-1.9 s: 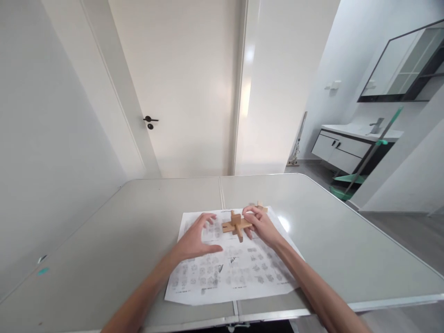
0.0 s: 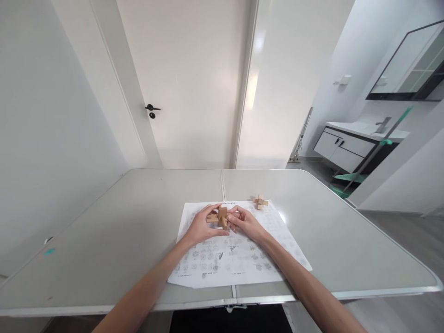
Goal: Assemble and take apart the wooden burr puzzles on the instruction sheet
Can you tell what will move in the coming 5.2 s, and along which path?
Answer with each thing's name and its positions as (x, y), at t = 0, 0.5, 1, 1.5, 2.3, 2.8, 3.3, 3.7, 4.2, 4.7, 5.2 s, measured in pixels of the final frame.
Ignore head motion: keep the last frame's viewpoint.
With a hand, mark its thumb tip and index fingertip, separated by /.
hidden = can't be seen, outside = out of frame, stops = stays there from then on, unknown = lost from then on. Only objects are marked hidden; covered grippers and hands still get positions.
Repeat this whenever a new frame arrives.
brown wooden puzzle slat: (213, 218) (212, 214) (201, 205) (194, 209) stops
brown wooden puzzle slat: (224, 216) (225, 213) (226, 203) (221, 208) (224, 214) stops
brown slotted wooden puzzle slat: (222, 218) (222, 216) (230, 205) (226, 210) (221, 216) (223, 218) (228, 216) (232, 216) stops
left hand: (229, 235)/(223, 205) (226, 223)/(225, 214) (205, 206)/(206, 206) (199, 205)/(198, 206) (215, 209)/(214, 212) (217, 212)/(217, 213) (216, 211)/(217, 213) (217, 212)/(218, 214) (218, 211)/(217, 217) stops
right hand: (230, 217)/(229, 216) (231, 212)/(232, 213) (237, 206)/(237, 207) (233, 209)/(234, 211) (232, 213)/(222, 212) (232, 219)/(223, 215) (232, 215)/(227, 213) (234, 214)/(229, 212) stops

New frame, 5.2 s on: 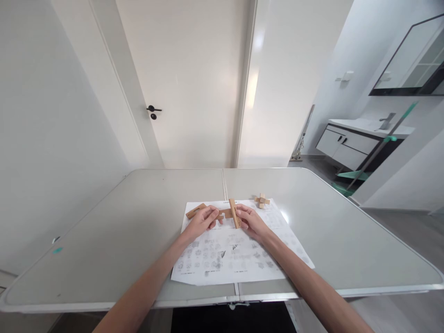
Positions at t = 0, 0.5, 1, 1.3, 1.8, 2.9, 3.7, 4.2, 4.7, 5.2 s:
brown wooden puzzle slat: (225, 214) (226, 213) (226, 214) (227, 212) (227, 213) (220, 216) (213, 215) (207, 208) (205, 208) (203, 208)
brown slotted wooden puzzle slat: (234, 213) (236, 213) (237, 213) (238, 212) (238, 212) (234, 220) (215, 219) (212, 209) (212, 210) (208, 207)
pale wooden burr puzzle: (262, 201) (262, 201) (262, 201) (262, 201) (262, 201) (262, 201) (262, 201) (262, 201) (263, 199) (228, 212)
left hand: (219, 210)/(219, 217) (220, 210)/(219, 217) (220, 210)/(219, 218) (220, 209)/(219, 217) (219, 209)/(218, 216) (219, 219)/(218, 218) (221, 224)/(220, 214) (210, 214)/(214, 209) (213, 213)/(216, 210) (223, 216)/(222, 208)
right hand: (236, 211)/(232, 211) (237, 210)/(234, 210) (236, 211)/(235, 212) (238, 209)/(236, 210) (238, 209)/(237, 210) (234, 213)/(235, 210) (228, 223)/(223, 220) (238, 208)/(236, 207) (259, 197)/(264, 197) (235, 209)/(236, 212)

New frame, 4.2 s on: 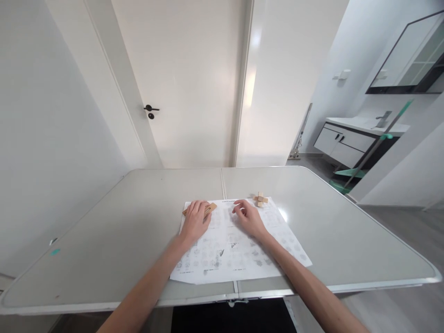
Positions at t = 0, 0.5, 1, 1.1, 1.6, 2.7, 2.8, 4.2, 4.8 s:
pale wooden burr puzzle: (260, 200) (261, 198) (226, 211) (225, 214) (223, 215) (224, 216) (225, 216) (221, 215) (224, 217)
left hand: (209, 213)/(212, 208) (211, 213)/(215, 210) (222, 215)/(221, 208) (223, 216)/(223, 208) (228, 224)/(225, 208) (227, 228)/(225, 208) (227, 227)/(225, 207) (227, 223)/(222, 207) (230, 227)/(224, 208)
right hand: (237, 207)/(235, 206) (258, 196)/(262, 196) (233, 208)/(234, 211) (230, 213)/(231, 214) (229, 213)/(229, 215) (232, 213)/(231, 217) (232, 213)/(231, 217) (225, 223)/(222, 224) (226, 225)/(228, 224)

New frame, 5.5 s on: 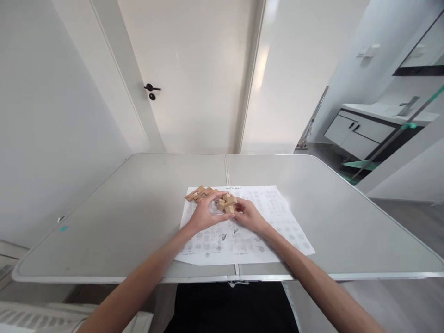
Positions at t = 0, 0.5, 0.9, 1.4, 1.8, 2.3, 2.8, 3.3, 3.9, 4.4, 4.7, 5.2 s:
pale wooden burr puzzle: (228, 203) (221, 199) (220, 195) (221, 195) (222, 199) (223, 201) (220, 203) (226, 201) (218, 202) stops
left hand: (234, 215)/(231, 195) (230, 205)/(228, 203) (224, 196)/(220, 206) (217, 188)/(224, 195) (226, 198)/(222, 210) (224, 197)/(223, 212) (213, 188)/(219, 196) (218, 193)/(218, 187) (190, 187)/(193, 188) (188, 191)/(192, 191) (190, 191)/(194, 191) (195, 192)/(197, 191)
right hand: (228, 212)/(227, 207) (225, 214)/(226, 196) (230, 201)/(226, 198) (229, 205)/(227, 203) (233, 200)/(227, 200) (228, 205)/(229, 206) (225, 214)/(226, 214) (238, 193)/(239, 202) (233, 199)/(231, 201) (239, 199)/(235, 200) stops

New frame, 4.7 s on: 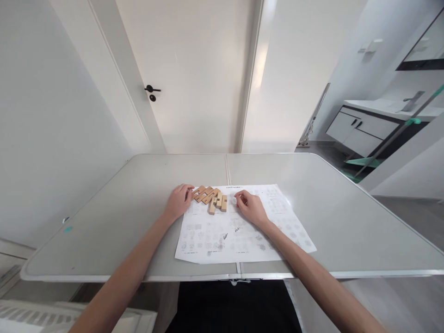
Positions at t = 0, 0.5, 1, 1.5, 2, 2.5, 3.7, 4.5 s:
brown wooden puzzle slat: (198, 191) (199, 192) (202, 190) (203, 192) (187, 208) (176, 220) (237, 211) (224, 201)
brown wooden puzzle slat: (203, 193) (205, 194) (206, 192) (206, 195) (194, 203) hidden hidden hidden
brown slotted wooden puzzle slat: (209, 196) (211, 196) (212, 195) (210, 196) (201, 199) (194, 204) hidden (239, 202)
left hand: (191, 191)/(195, 191) (195, 191)/(198, 191) (206, 197)/(201, 191) (211, 193)/(204, 185) (196, 202)/(191, 198) (192, 205)/(185, 208) (241, 185)/(242, 189) (224, 179)/(223, 183)

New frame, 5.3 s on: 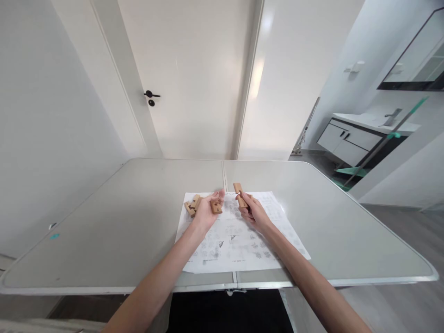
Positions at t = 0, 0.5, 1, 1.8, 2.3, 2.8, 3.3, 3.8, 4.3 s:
brown wooden puzzle slat: (216, 206) (216, 206) (225, 206) (241, 202) (239, 204) (236, 201) stops
brown slotted wooden puzzle slat: (239, 195) (235, 201) (238, 206) (248, 199) (244, 200) (239, 195) (235, 191) stops
left hand: (219, 196)/(219, 191) (218, 192)/(221, 196) (231, 193)/(230, 203) (241, 204)/(240, 209) (238, 205)/(237, 210) (239, 204)/(237, 211) (234, 196)/(231, 203) stops
right hand: (243, 192)/(238, 202) (236, 203)/(246, 213) (244, 194)/(248, 200) (248, 190)/(237, 190) (248, 191)/(236, 188) unknown

